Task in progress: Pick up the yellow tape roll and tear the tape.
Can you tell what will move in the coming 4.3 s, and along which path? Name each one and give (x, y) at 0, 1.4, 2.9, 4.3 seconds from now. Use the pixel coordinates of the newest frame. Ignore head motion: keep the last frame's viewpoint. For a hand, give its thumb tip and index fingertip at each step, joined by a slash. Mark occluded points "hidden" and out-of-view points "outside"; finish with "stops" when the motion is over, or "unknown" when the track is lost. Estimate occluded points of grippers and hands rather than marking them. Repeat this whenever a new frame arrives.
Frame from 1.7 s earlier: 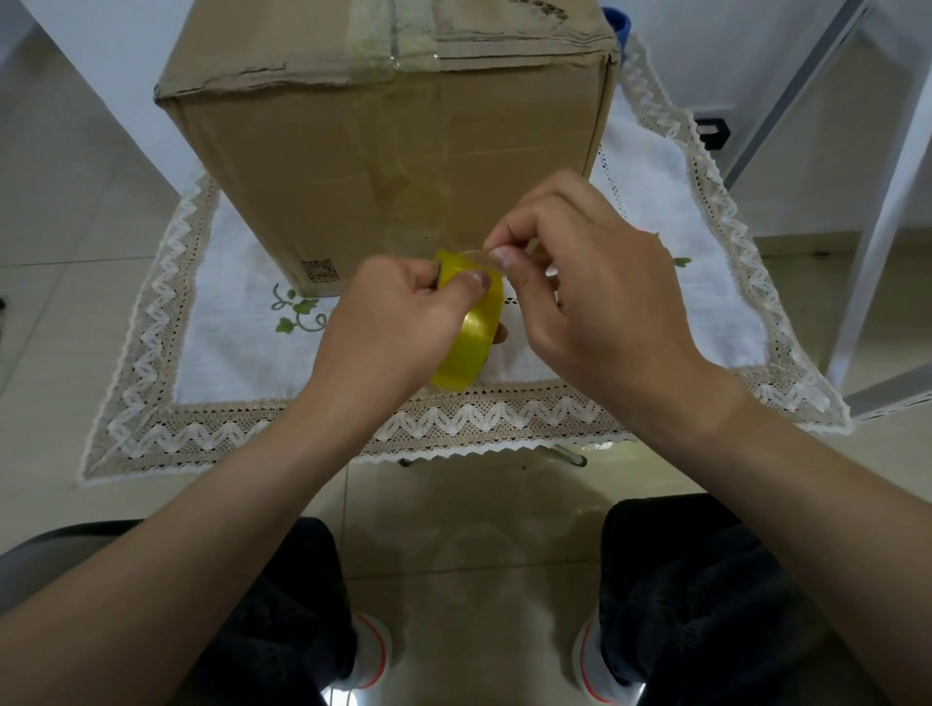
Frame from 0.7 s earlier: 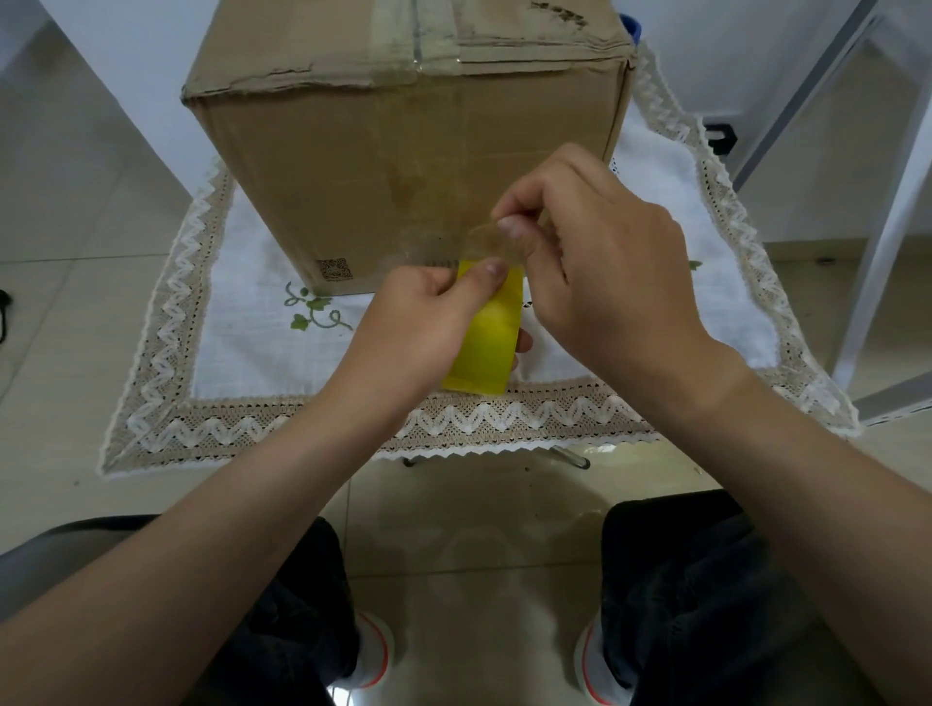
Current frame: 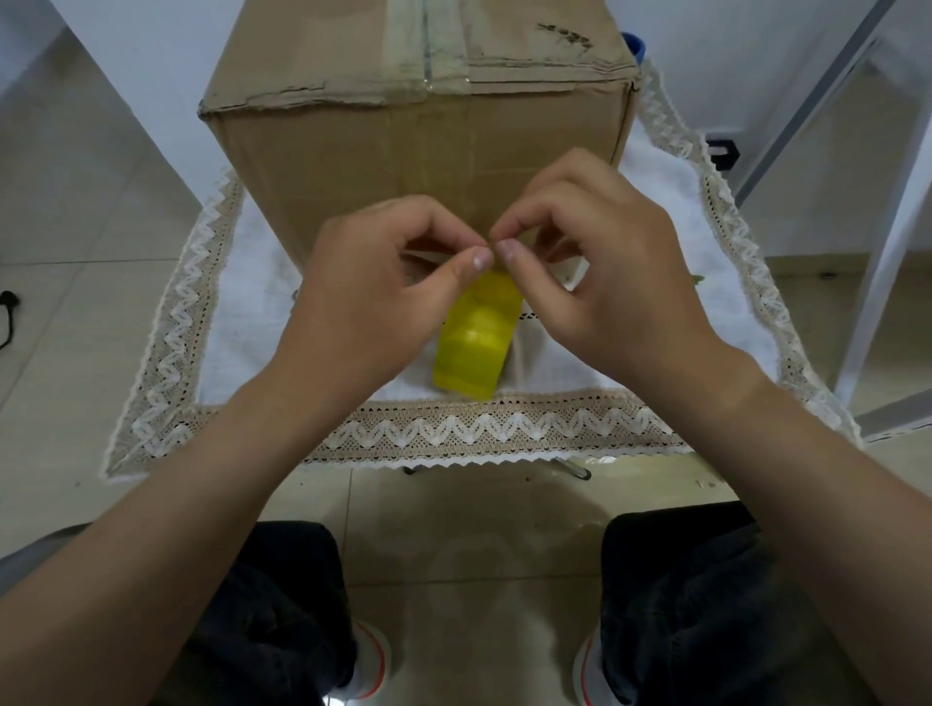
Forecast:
left hand: (485, 255)/(486, 248) (470, 268)/(463, 251) (487, 260)/(484, 256) (479, 254)/(490, 247)
right hand: (509, 240)/(510, 236) (509, 241)/(504, 255) (505, 233)/(510, 247) (497, 259)/(495, 250)

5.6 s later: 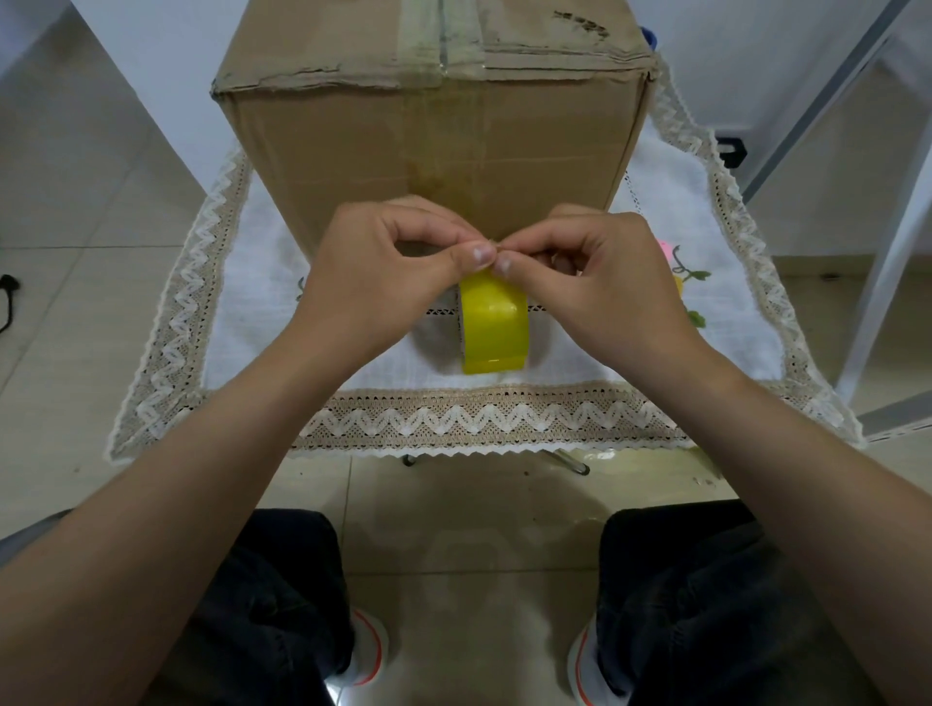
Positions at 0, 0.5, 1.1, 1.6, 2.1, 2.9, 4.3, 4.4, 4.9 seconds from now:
yellow tape roll: (494, 319) (496, 322) (492, 324) (484, 320) (493, 309) (511, 302) (741, 209) (747, 217) (756, 228)
left hand: (486, 250)/(486, 246) (482, 257)/(489, 251) (485, 244)/(490, 247) (481, 255)/(480, 257) (486, 256)/(485, 286) (507, 264)/(514, 295) (551, 232)/(575, 277) (562, 252)/(578, 298) (566, 262)/(570, 300)
right hand: (496, 261)/(491, 256) (501, 261)/(499, 268) (484, 268)/(495, 277) (499, 253)/(488, 259) (512, 234)/(514, 259) (514, 258)/(530, 310) (719, 227)/(757, 240) (719, 241)/(754, 251) (647, 243)/(691, 200)

